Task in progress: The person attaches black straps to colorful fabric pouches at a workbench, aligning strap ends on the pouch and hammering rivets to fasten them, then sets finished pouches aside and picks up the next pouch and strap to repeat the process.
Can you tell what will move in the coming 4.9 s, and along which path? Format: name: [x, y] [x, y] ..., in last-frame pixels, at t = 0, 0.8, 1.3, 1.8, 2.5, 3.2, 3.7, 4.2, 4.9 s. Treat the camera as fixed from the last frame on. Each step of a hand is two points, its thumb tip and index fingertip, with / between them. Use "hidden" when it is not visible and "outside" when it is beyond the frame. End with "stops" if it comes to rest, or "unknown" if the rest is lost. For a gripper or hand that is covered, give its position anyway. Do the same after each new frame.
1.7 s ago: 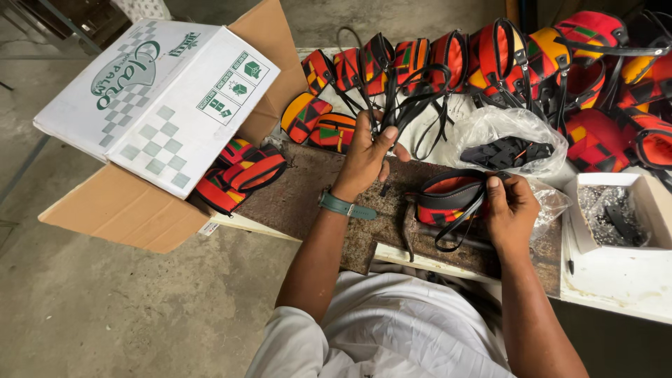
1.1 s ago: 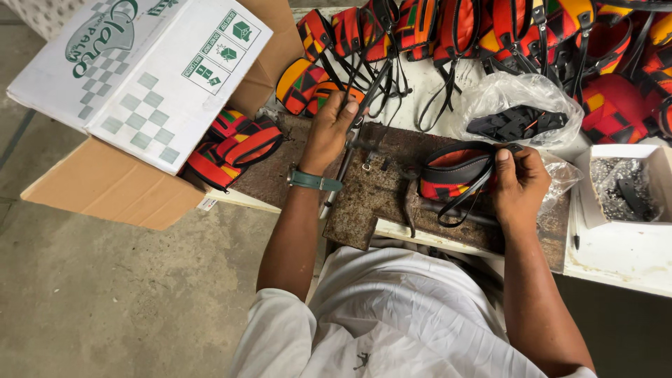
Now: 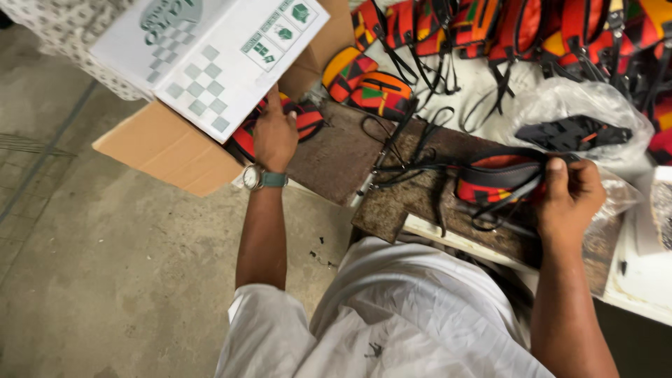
red patterned pouch with black trim and strap: [500, 180] [510, 176] [503, 181] [483, 194] [498, 177] [503, 184] [493, 166] [496, 170] [501, 169]
white cardboard box with green print: [215, 58] [191, 75] [195, 75] [244, 76] stops
left hand: [298, 109]/[275, 72] [188, 41]/[176, 42] [265, 107]/[243, 85] [520, 180]/[503, 177] [501, 173]/[514, 179] [511, 181]/[511, 183] [493, 172]/[489, 171] [482, 175]/[490, 178] [488, 185]/[499, 185]
right hand: [557, 162]/[558, 171] [568, 162]/[566, 173] [562, 163]/[565, 176] [536, 171]/[534, 170] [521, 183]/[528, 179] [514, 198]/[534, 189] [509, 197]/[518, 178] [534, 198]/[559, 187] [516, 205]/[528, 199]

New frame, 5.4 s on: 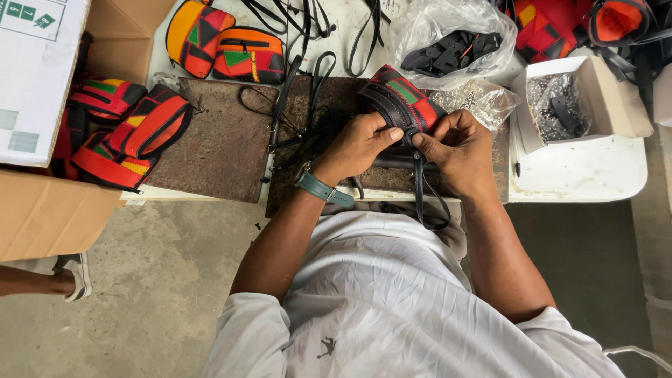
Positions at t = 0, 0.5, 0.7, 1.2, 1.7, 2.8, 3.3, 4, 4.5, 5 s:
red patterned pouch with black trim and strap: [399, 102] [398, 109] [395, 111] [385, 116] [388, 112] [316, 236] [312, 220] [317, 219] [311, 233] [315, 207]
bunch of black straps: [302, 110] [302, 110] [302, 110] [302, 110] [302, 110] [302, 110] [302, 110] [302, 110] [300, 82] [317, 109]
left hand: [401, 133]/[405, 129] [395, 123]/[402, 115] [392, 129]/[398, 126] [385, 116]/[390, 118] [385, 112]/[391, 110] [323, 224]/[319, 223] [317, 196]/[313, 188] [318, 207]/[307, 199] [311, 221]/[303, 210] [323, 192]/[322, 184]
right hand: [419, 138]/[439, 135] [425, 138]/[438, 118] [414, 135]/[428, 110] [416, 125]/[417, 115] [420, 123]/[426, 108] [340, 255]/[319, 246] [339, 233]/[319, 210] [304, 137]/[290, 126] [307, 149]/[292, 131] [332, 228]/[320, 213]

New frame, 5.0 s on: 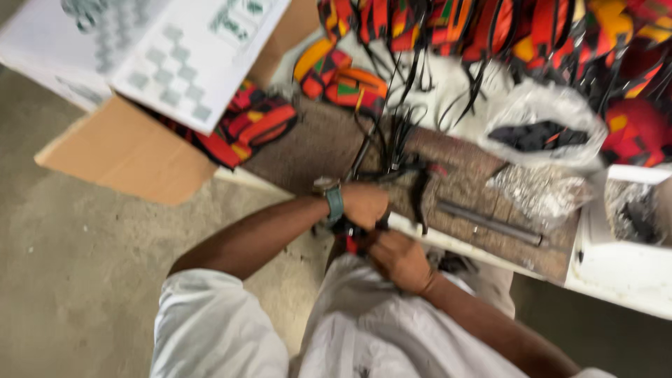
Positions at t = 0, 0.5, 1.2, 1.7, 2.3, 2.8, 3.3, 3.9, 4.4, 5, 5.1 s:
red patterned pouch with black trim and strap: [357, 237] [354, 241] [351, 232] [350, 231] [352, 231] [367, 236] [369, 231] stops
metal hammer with red-tipped head: [467, 215] [467, 215] [467, 215] [467, 215] [467, 215] [467, 215] [462, 214] [524, 150] [612, 102] [486, 200] [479, 206]
short metal rivet punch: [360, 155] [360, 155] [365, 126] [375, 119] [345, 143] [356, 209] [360, 221] [365, 218] [367, 218] [361, 217] [358, 217]
left hand: [368, 226]/[368, 219] [363, 219]/[360, 212] [367, 137]/[368, 130] [373, 137]/[374, 110] [346, 135]/[339, 137] [369, 213]/[365, 202] [368, 222]/[365, 211] [369, 220]/[368, 207] [369, 217]/[367, 208] [366, 222]/[366, 213] [363, 220]/[363, 213]
right hand: [369, 261]/[363, 243] [371, 257]/[372, 231] [369, 248]/[370, 225] [369, 245]/[369, 223] [371, 245]/[371, 222] [374, 248]/[375, 224] [451, 226]/[468, 209] [496, 173]/[512, 169] [544, 149]/[559, 126] [491, 207]/[487, 185] [487, 208]/[480, 185]

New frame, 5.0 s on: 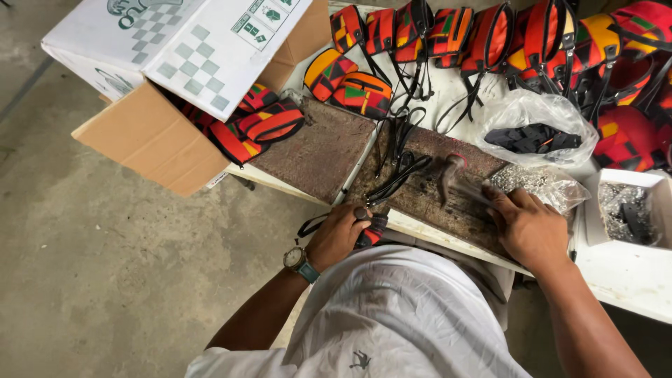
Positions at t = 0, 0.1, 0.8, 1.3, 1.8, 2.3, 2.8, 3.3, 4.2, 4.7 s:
red patterned pouch with black trim and strap: [370, 232] [368, 232] [351, 242] [402, 212] [404, 193] [417, 194] [421, 172] [417, 179] [413, 189] [411, 194]
metal hammer with red-tipped head: [481, 197] [474, 203] [510, 212] stops
short metal rivet punch: [360, 214] [358, 214] [345, 165] [338, 141] [325, 137] stops
left hand: [366, 223]/[366, 215] [364, 222]/[364, 215] [347, 177]/[342, 176] [347, 144]/[345, 136] [396, 175]/[405, 175] [404, 182]/[413, 178] [411, 184]/[416, 171] [408, 186]/[414, 170] [404, 173]/[408, 173] [402, 171]/[404, 175]
right hand: [490, 213]/[486, 192] [486, 214]/[480, 191] [369, 267]/[367, 256] [424, 246]/[428, 238] [428, 221]/[432, 191] [446, 152]/[450, 142] [436, 172]/[452, 146] [432, 164]/[432, 157] [419, 161]/[428, 161] [412, 193]/[413, 164]

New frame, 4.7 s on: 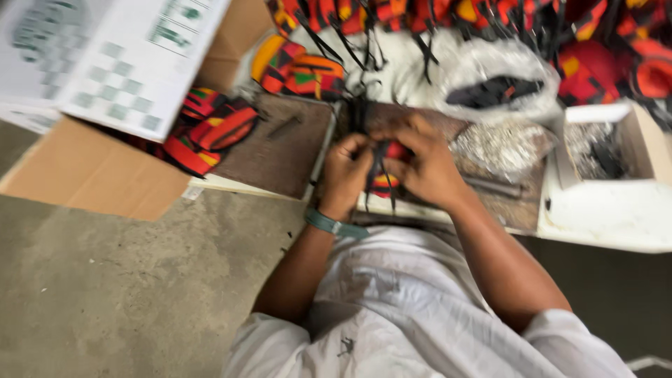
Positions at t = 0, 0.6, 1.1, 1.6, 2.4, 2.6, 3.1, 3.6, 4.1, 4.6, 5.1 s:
red patterned pouch with black trim and strap: [386, 168] [384, 192] [391, 185] [398, 172] [405, 175] [402, 174] [428, 159] [439, 133] [413, 160] [423, 199] [439, 245]
left hand: [375, 145]/[378, 150] [383, 166]/[380, 169] [378, 166]/[380, 169] [377, 153]/[381, 153] [382, 162]/[383, 163] [385, 155]/[384, 159] [418, 147]/[417, 149] [428, 155]/[426, 150] [420, 185]/[419, 178] [415, 180]/[419, 183] [437, 209]/[444, 211]
right hand: [386, 168]/[382, 138] [390, 150]/[393, 149] [571, 141]/[586, 138] [583, 152]/[592, 149] [586, 157]/[588, 150] [570, 155]/[566, 148] [437, 172]/[446, 162] [443, 158]/[481, 146] [434, 181]/[460, 134] [442, 159]/[446, 142] [476, 262]/[467, 226]

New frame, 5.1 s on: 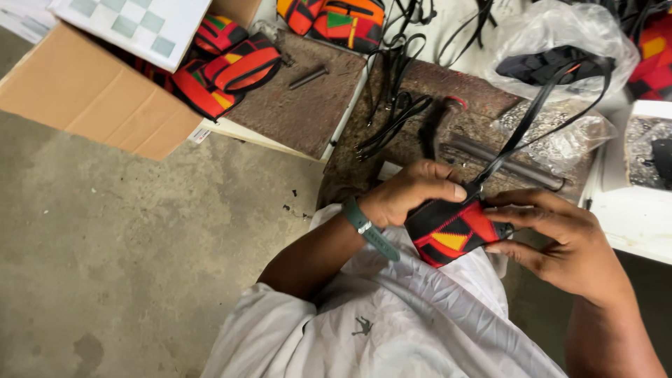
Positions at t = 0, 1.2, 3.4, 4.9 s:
red patterned pouch with black trim and strap: [454, 228] [357, 200] [371, 189] [372, 200]
metal hammer with red-tipped head: [483, 154] [483, 154] outside [506, 157]
short metal rivet punch: [308, 78] [352, 162] [367, 166] [356, 176]
left hand: [458, 191]/[465, 194] [365, 176]/[367, 169] [369, 172]/[368, 164] [364, 181]/[361, 173]
right hand: [490, 251]/[490, 213] [376, 212]/[373, 197] outside [407, 192]/[402, 180]

